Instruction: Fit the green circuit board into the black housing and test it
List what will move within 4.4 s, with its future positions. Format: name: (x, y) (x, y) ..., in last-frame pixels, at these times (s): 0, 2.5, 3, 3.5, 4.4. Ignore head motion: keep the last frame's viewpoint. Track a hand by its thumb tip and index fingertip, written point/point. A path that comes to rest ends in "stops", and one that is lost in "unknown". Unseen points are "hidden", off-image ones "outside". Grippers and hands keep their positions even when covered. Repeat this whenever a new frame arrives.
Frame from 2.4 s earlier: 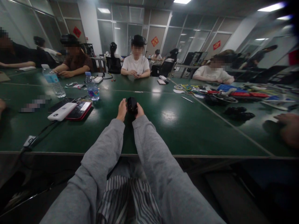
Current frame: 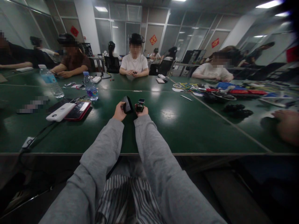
black mouse housing: (128, 106) (124, 109) (123, 110) (130, 108) (130, 105)
green circuit board: (140, 106) (127, 104) (125, 107) hidden hidden
left hand: (125, 101)/(127, 101) (120, 101)/(129, 102) (118, 102)/(126, 103) (129, 102)/(128, 102) (133, 106)/(128, 99)
right hand: (142, 105)/(140, 103) (126, 102)/(126, 100) (134, 100)/(131, 100) (134, 103)/(132, 103) (134, 103)/(130, 103)

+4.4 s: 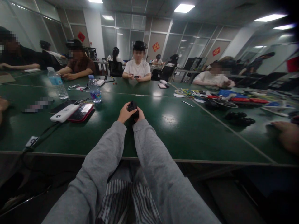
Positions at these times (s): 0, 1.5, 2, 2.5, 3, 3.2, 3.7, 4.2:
black mouse housing: (133, 109) (123, 110) (123, 110) (124, 109) (126, 109) stops
left hand: (136, 110)/(131, 102) (117, 107)/(125, 105) (118, 106)/(126, 105) (120, 106)/(129, 104) (122, 104)/(131, 104) (122, 104)/(132, 104) (120, 106)/(128, 106) (121, 105)/(129, 106)

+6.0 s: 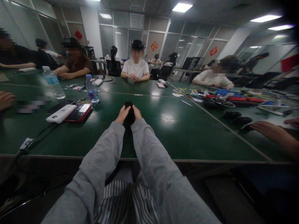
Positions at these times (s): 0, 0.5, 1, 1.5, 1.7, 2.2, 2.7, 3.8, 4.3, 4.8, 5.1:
black mouse housing: (128, 110) (131, 108) (127, 107) (123, 110) (123, 111) (124, 111) (126, 112) (124, 112) (130, 113) (134, 110) (135, 109)
green circuit board: (130, 109) (134, 109) (137, 109) (137, 109) (137, 109) (137, 109) (133, 109) (126, 109) hidden hidden hidden

